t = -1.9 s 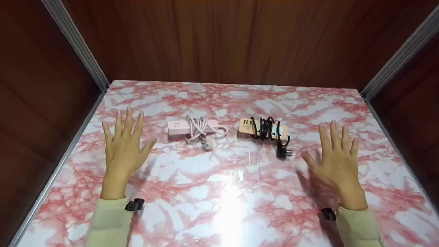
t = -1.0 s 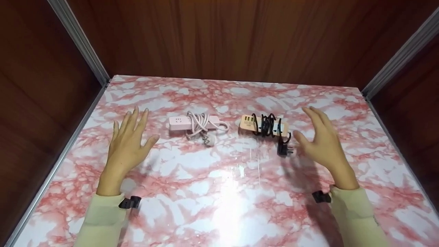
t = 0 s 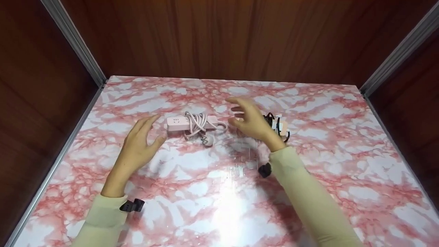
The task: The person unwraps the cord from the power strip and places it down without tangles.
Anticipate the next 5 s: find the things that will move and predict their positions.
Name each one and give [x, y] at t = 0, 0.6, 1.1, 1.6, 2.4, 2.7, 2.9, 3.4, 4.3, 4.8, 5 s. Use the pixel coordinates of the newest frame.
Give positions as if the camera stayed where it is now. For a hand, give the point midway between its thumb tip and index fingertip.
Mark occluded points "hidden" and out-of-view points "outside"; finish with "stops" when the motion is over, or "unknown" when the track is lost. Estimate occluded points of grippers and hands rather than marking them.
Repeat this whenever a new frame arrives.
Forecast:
orange power strip with black cord: [268, 124] [268, 124] [268, 124] [263, 122] [262, 120] [261, 120] [260, 119] [260, 113] stops
left hand: [167, 121] [175, 127] [176, 129] [175, 130] [178, 132] [184, 133] [185, 134] [187, 134] [205, 136] [208, 140] [206, 140]
right hand: [231, 108] [219, 114] [216, 116] [216, 121] [215, 122] [214, 122] [212, 121] [210, 119] [211, 118] stops

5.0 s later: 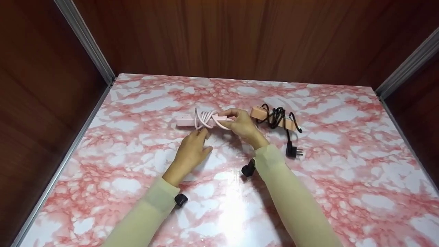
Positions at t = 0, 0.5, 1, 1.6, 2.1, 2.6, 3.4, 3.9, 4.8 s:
pink power strip with cord: [202, 120] [218, 106] [231, 105] [234, 104] [234, 103] [240, 101] [235, 109] [238, 105] [241, 100]
left hand: [214, 140] [214, 133] [226, 134] [221, 129] [215, 127] [207, 122] [194, 108] [194, 103] [198, 105]
right hand: [221, 118] [241, 107] [255, 107] [259, 107] [261, 105] [269, 105] [264, 110] [265, 107] [268, 104]

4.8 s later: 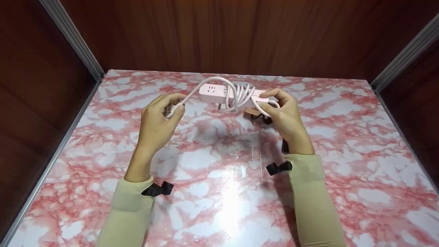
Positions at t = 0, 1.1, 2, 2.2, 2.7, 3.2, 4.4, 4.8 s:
left hand: [189, 100] [195, 123] [187, 146] [185, 148] [208, 138] [220, 129] [222, 130] [214, 123]

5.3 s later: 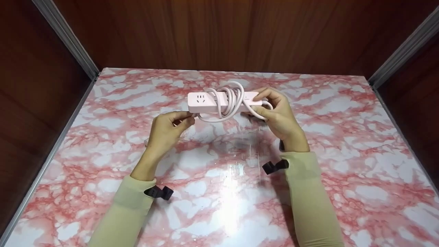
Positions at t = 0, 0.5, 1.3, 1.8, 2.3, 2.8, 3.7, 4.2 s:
pink power strip with cord: [225, 102] [224, 106] [229, 96] [235, 88] [235, 86] [235, 88] [231, 94] [226, 98]
left hand: [198, 115] [191, 109] [190, 106] [200, 121] [196, 125] [182, 121] [181, 103] [181, 97]
right hand: [256, 103] [256, 107] [258, 99] [264, 94] [265, 94] [264, 94] [261, 97] [257, 101]

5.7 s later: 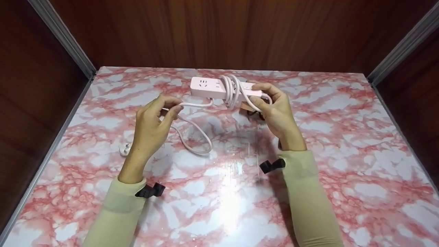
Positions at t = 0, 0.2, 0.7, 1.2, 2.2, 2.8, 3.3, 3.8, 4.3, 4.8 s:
pink power strip with cord: [226, 89] [227, 89] [228, 88] [227, 88] [223, 96] [223, 96] [229, 90] [234, 83] [236, 82] [232, 85]
left hand: [186, 103] [186, 103] [188, 109] [185, 113] [175, 100] [167, 93] [166, 95] [168, 114] [164, 131] [167, 137]
right hand: [254, 91] [253, 89] [255, 88] [256, 90] [253, 94] [253, 95] [255, 90] [262, 85] stops

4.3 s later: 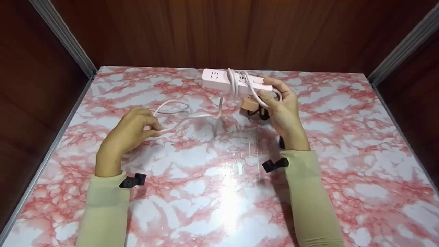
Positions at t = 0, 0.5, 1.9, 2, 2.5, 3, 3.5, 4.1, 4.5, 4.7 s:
pink power strip with cord: [237, 82] [233, 85] [233, 84] [233, 84] [234, 84] [231, 88] [228, 94] [230, 93] [236, 84] [239, 83]
left hand: [165, 131] [167, 136] [203, 126] [200, 123] [187, 108] [184, 104] [166, 93] [162, 89] [167, 93] [163, 96]
right hand: [265, 84] [262, 86] [263, 85] [263, 86] [264, 86] [261, 88] [257, 92] [257, 91] [263, 84] [266, 82]

